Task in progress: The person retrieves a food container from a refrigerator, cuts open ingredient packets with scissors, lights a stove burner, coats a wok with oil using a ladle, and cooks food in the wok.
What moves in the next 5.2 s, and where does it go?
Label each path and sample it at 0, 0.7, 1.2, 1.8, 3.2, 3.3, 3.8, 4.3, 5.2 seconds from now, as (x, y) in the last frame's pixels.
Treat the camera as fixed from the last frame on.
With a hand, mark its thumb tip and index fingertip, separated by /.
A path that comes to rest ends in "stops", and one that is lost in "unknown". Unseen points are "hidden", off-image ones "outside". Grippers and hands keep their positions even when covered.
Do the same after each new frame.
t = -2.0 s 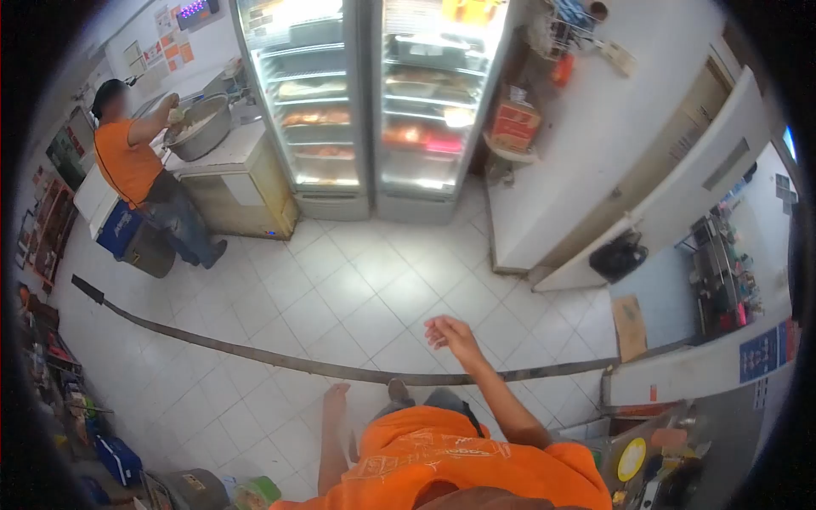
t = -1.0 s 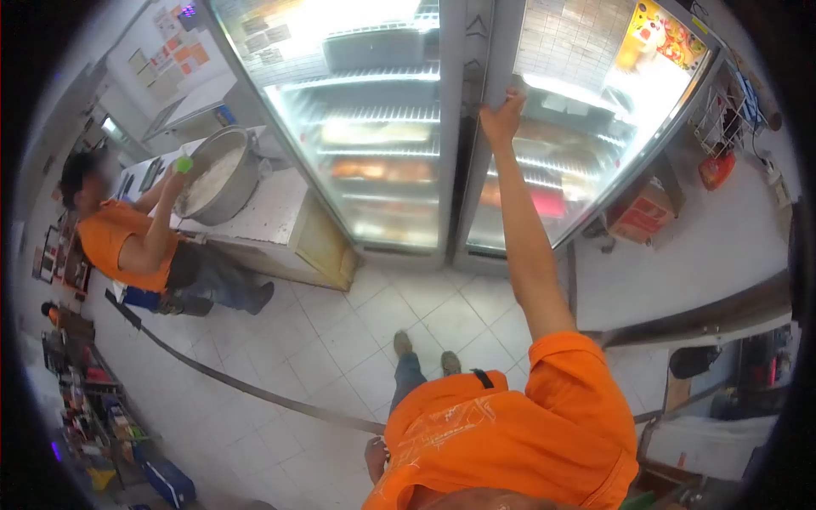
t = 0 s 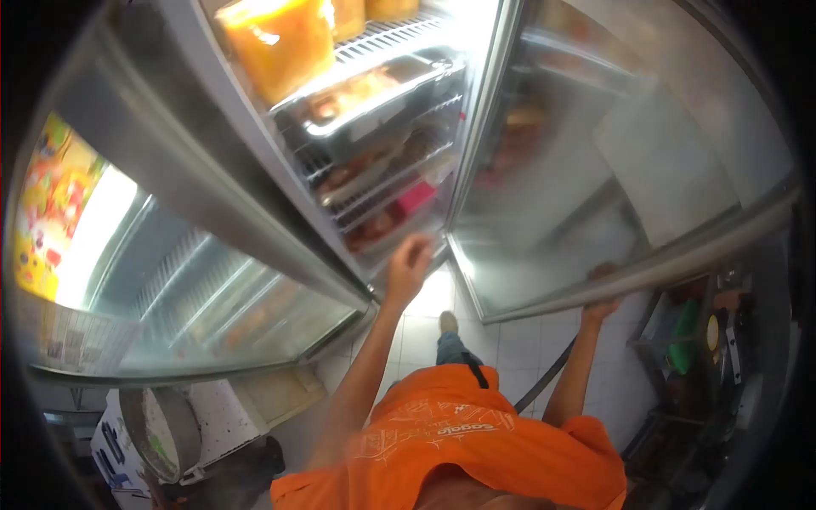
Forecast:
glass refrigerator door: (612, 166) (609, 137) (611, 147) (617, 157) (452, 127) (428, 146) (364, 142) stops
rectangular steel food container: (440, 61) (451, 57) (473, 54) (474, 71) (303, 367) (310, 375) (517, 449) (670, 411) (726, 384)
black-handled serving utensil: hidden hidden hidden hidden (301, 404) (296, 404) (472, 419) (660, 380) (712, 386)
clear plastic wrap: hidden hidden hidden (461, 81) (319, 346) (324, 353) (494, 434) (645, 400) (706, 388)
left hand: (430, 251)/(431, 242) (455, 61)/(439, 62) (482, 87)/(453, 78) (484, 104)/(445, 96) (348, 393)/(316, 373) (347, 404)/(317, 385) (467, 450)/(466, 413) (632, 417)/(638, 387) (714, 383)/(707, 384)
right hand: (615, 285)/(614, 268) (655, 247)/(655, 232) (651, 245)/(647, 232) (652, 257)/(645, 241) (380, 282)/(395, 251) (341, 268)/(351, 235) (528, 448)/(515, 419) (639, 423)/(648, 412) (713, 390)/(711, 388)

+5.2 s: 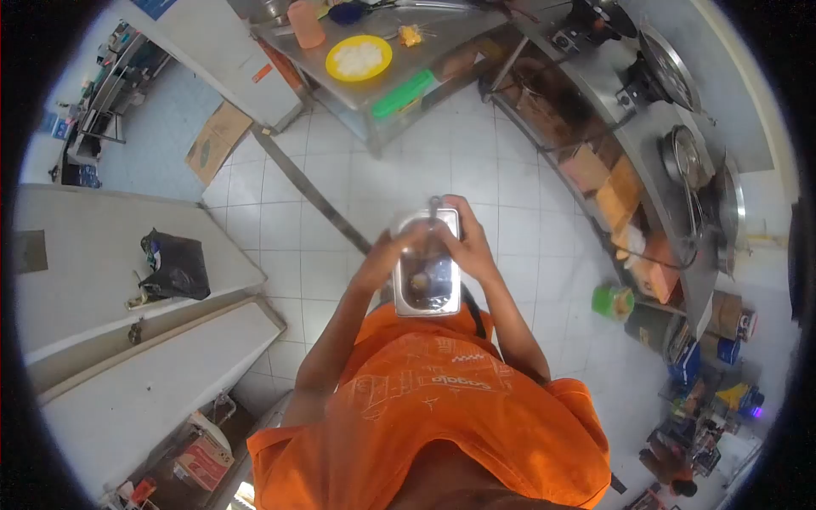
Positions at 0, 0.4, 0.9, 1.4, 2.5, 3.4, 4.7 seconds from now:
rectangular steel food container: (427, 264) (477, 138) (495, 61) (476, 8) outside outside outside
black-handled serving utensil: (433, 213) (505, 105) (515, 43) outside outside outside outside
clear plastic wrap: (427, 264) (476, 136) (495, 60) (476, 8) outside outside outside
left hand: (423, 227)/(425, 225) (472, 118)/(465, 117) (496, 46)/(488, 53) outside/(460, 4) outside outside outside
right hand: (442, 222)/(439, 209) (494, 106)/(492, 104) (504, 44)/(516, 46) outside outside outside outside

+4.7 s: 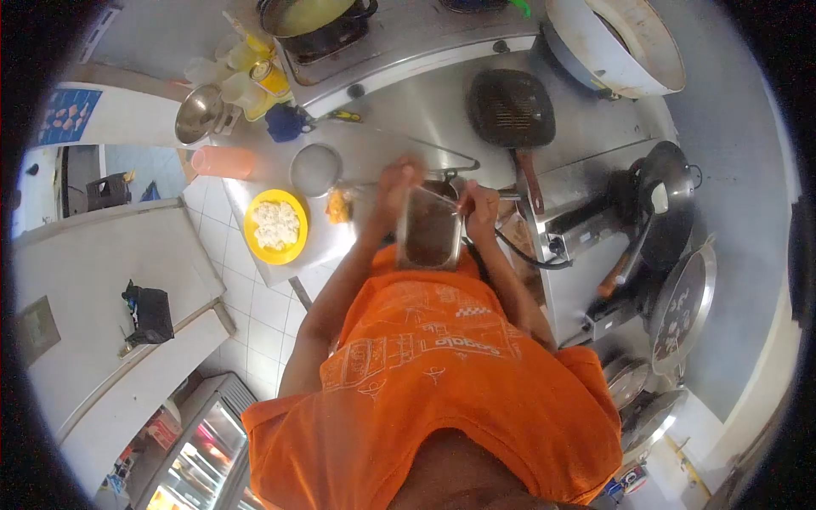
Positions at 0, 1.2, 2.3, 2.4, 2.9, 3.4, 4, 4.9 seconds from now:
rectangular steel food container: (430, 227) (436, 229) (445, 221) (446, 223) (447, 222) (441, 179) (388, 128) (411, 160)
black-handled serving utensil: (447, 181) (450, 185) (468, 183) (472, 189) (477, 192) (489, 153) (453, 152) (442, 204)
clear plastic wrap: (431, 219) (436, 226) (445, 225) (445, 230) (444, 236) (437, 185) (378, 125) (404, 156)
left hand: (408, 169)/(420, 177) (411, 182)/(396, 190) (422, 213)/(412, 198) (419, 217)/(409, 203) (426, 222)/(420, 199) (384, 195)/(404, 184) (355, 136)/(379, 118) (365, 146)/(397, 131)
right hand: (466, 186)/(461, 201) (478, 179)/(469, 205) (482, 184)/(477, 202) (482, 193)/(478, 211) (478, 217)/(476, 225) (482, 195)/(485, 198) (426, 213)/(425, 192) (446, 219)/(438, 198)

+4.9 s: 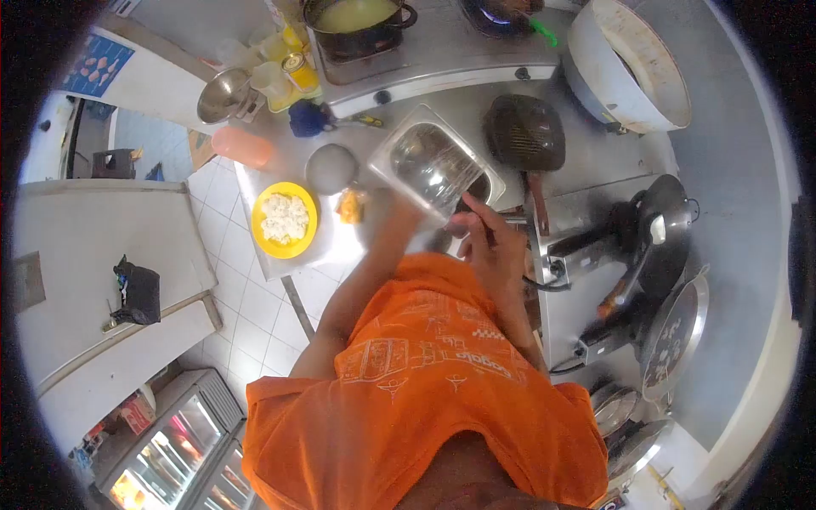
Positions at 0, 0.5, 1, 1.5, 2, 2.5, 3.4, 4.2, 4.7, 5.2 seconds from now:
rectangular steel food container: (436, 166) (414, 162) (422, 167) (432, 165) (430, 171) (430, 157) hidden hidden hidden hidden
black-handled serving utensil: (469, 204) (473, 211) (473, 211) (464, 205) (450, 221) (471, 192) (450, 178) (454, 190) (456, 202) (466, 221)
clear plastic wrap: (430, 161) (405, 158) (416, 163) (426, 160) (425, 167) (424, 152) hidden hidden hidden hidden
left hand: (395, 145)/(425, 137) (381, 155)/(413, 147) (372, 155)/(406, 145) (377, 143)/(411, 133) (386, 149)/(415, 140) (390, 144)/(416, 134) unknown
right hand: (472, 218)/(466, 198) (498, 236)/(494, 216) (494, 234)/(486, 213) (478, 227)/(471, 206) (464, 242)/(457, 227) (487, 220)/(479, 199) (462, 185)/(448, 184) (464, 191)/(445, 190) (468, 202)/(450, 203) (463, 222)/(460, 217)

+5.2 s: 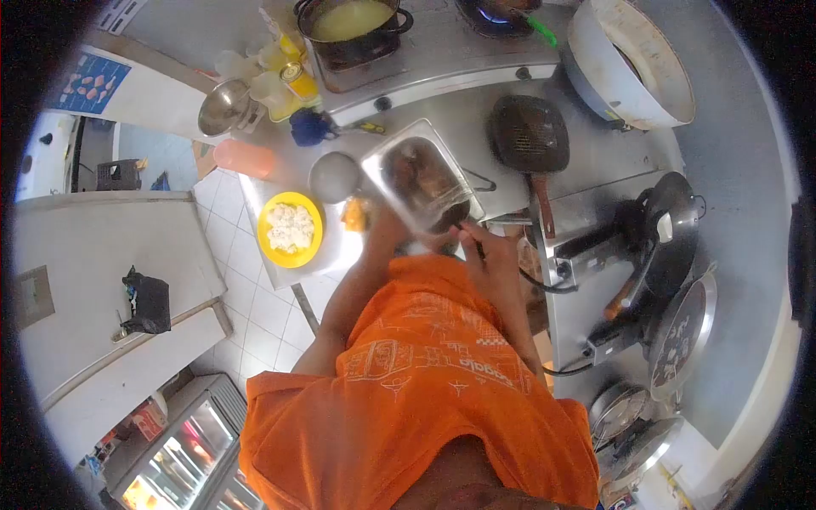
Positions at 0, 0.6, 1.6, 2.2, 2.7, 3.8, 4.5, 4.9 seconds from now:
black-handled serving utensil: (467, 233) (465, 208) (460, 151) (451, 152) stops
right hand: (464, 233)/(462, 227) (491, 232)/(484, 230) (470, 141)/(469, 149) (571, 283)/(566, 274) (566, 271)/(560, 267) (563, 275)/(560, 273) (563, 269)/(559, 269) (555, 272)/(554, 280)

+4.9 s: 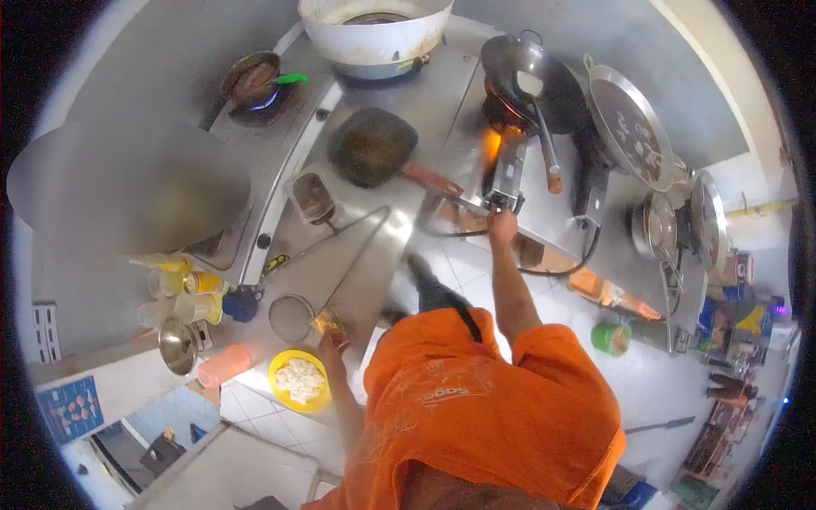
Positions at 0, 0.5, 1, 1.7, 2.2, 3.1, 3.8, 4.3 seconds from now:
black burner knob: (500, 207) (524, 187) hidden hidden hidden (482, 192) stops
left hand: (327, 330)/(340, 332) (431, 237)/(435, 234) (496, 163)/(487, 162) (501, 154)/(500, 153) (484, 149)/(488, 152) (403, 332)/(408, 339) (377, 387)/(379, 382) (372, 414)/(373, 409)
right hand: (493, 209)/(499, 214) (522, 181)/(527, 176) (508, 192)/(509, 192) (505, 191)/(507, 187) (500, 182)/(502, 175) (498, 230)/(482, 228) (229, 307)/(231, 306) (162, 299)/(165, 288)

